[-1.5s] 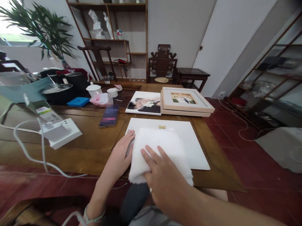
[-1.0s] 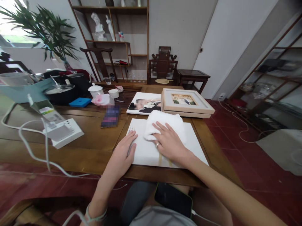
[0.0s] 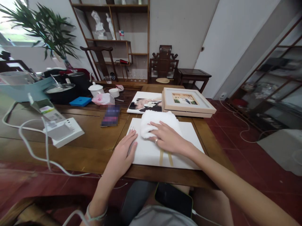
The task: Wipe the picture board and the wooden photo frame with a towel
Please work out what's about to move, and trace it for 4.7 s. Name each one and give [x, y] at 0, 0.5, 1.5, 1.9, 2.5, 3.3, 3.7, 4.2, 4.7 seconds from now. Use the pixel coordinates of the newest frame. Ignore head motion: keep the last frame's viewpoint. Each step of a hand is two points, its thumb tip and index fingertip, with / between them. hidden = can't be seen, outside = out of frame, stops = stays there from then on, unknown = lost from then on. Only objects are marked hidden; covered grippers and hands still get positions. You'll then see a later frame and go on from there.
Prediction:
white folded towel: [160, 126] [164, 125] [188, 133] [190, 134] [195, 128] [194, 146] [191, 128] [194, 148] [184, 131]
right hand: [152, 137]/[144, 137] [160, 137]/[154, 135] [180, 145]/[173, 142] [181, 149]/[174, 145] [186, 139]/[181, 135] [192, 166]/[183, 165] [177, 138]/[173, 135] [186, 168]/[181, 167] [168, 141]/[166, 138]

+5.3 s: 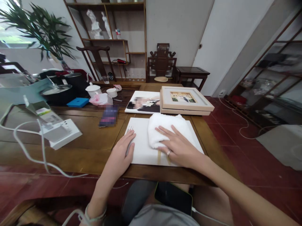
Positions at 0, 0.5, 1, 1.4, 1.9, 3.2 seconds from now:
white folded towel: [170, 132] [168, 142] [164, 127] [160, 146] [162, 125] [196, 137]
left hand: [135, 143]/[137, 135] [135, 143]/[137, 135] [135, 143]/[137, 135] [134, 144]/[137, 135] [135, 143]/[137, 134] [125, 133]/[123, 130]
right hand: [159, 148]/[156, 146] [154, 164]/[153, 163] [152, 141]/[149, 138] [144, 167]/[146, 162] [151, 138]/[147, 133] [196, 156]/[187, 157]

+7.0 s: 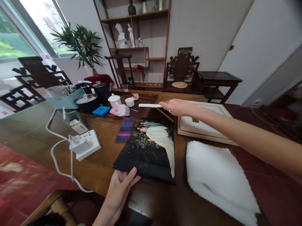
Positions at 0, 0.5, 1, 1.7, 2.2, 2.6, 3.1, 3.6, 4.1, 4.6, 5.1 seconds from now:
black bridal picture board with white back: [149, 149] [156, 138] [152, 135] [155, 128] [155, 127] [161, 128] [161, 128] [161, 128] [161, 128] [161, 128] hidden
white picture board with couple portrait: [157, 105] [157, 116] [158, 117] [161, 115] [161, 113] [164, 113] stops
left hand: [138, 167]/[132, 161] [150, 148]/[144, 142] [151, 138]/[146, 137] [155, 128]/[154, 124] [152, 128]/[156, 129] [152, 127]/[155, 128] [155, 125]/[155, 127] [154, 125]/[155, 126] [154, 126]/[156, 128] [155, 127]/[155, 133] [190, 116]/[185, 116]
right hand: [168, 109]/[163, 109] [164, 122]/[155, 117] [160, 129]/[154, 123] [166, 128]/[157, 122] [163, 128]/[157, 122] [177, 118]/[173, 111] [246, 149]/[239, 140] [250, 136]/[250, 128] [229, 125]/[231, 130] [228, 123]/[231, 124] unknown

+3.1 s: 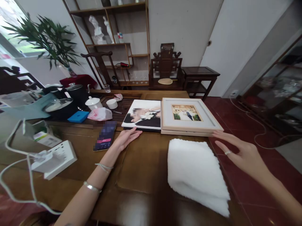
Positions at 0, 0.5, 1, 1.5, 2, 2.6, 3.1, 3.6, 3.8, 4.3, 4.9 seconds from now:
white folded towel: [196, 172] [196, 172] [196, 172] [196, 172] [196, 172] [196, 172] [197, 173] [241, 162] [275, 167] [201, 165] [198, 159]
wooden frame with golden wedding photo: [187, 113] [187, 113] [186, 113] [186, 112] [186, 113] [198, 95] [130, 133] [123, 174] [146, 182] [165, 188] [166, 176]
left hand: [136, 128]/[138, 129] [135, 127]/[137, 129] [135, 129]/[138, 130] [137, 130]/[137, 136] [171, 115]/[167, 115] [168, 106]/[164, 108] [102, 161]/[102, 150] [83, 206]/[85, 179] [107, 202]/[107, 184] [134, 198]/[132, 183] [140, 182]/[137, 174]
right hand: [218, 142]/[212, 134] [222, 128]/[223, 121] [207, 119]/[209, 123] [206, 117]/[209, 117] unknown

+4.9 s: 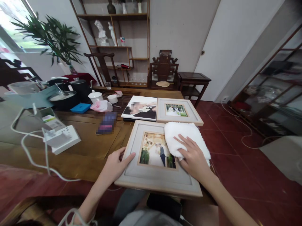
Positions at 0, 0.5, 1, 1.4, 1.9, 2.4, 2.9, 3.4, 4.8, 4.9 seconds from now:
white folded towel: [185, 142] [185, 131] [187, 155] [185, 153] [182, 141] [181, 150] [178, 134] [175, 153] [176, 126] [175, 128]
left hand: [136, 152]/[135, 150] [135, 160]/[138, 147] [139, 164]/[139, 149] [138, 166]/[140, 150] [136, 165]/[140, 150] stops
right hand: [182, 155]/[175, 155] [184, 145]/[177, 141] [177, 174]/[168, 169] [170, 167]/[166, 162] [176, 159]/[165, 152] [171, 169]/[163, 162] [170, 149]/[162, 143] [167, 175]/[157, 167] [168, 140]/[161, 134] [167, 141]/[160, 137]

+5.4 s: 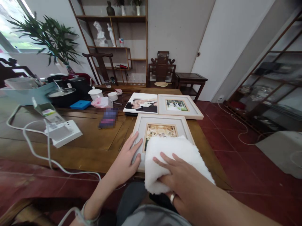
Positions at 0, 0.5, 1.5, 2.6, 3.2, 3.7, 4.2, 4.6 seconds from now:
white folded towel: [176, 163] [171, 119] [172, 125] [172, 130] [161, 121] [182, 144] [179, 135] [179, 122]
right hand: [169, 191]/[152, 182] [163, 131]/[158, 126] [164, 139]/[157, 132] [172, 144]/[156, 138] [168, 133]/[155, 136] [189, 163]/[170, 165] [185, 150]/[168, 147] [177, 136]/[166, 132]

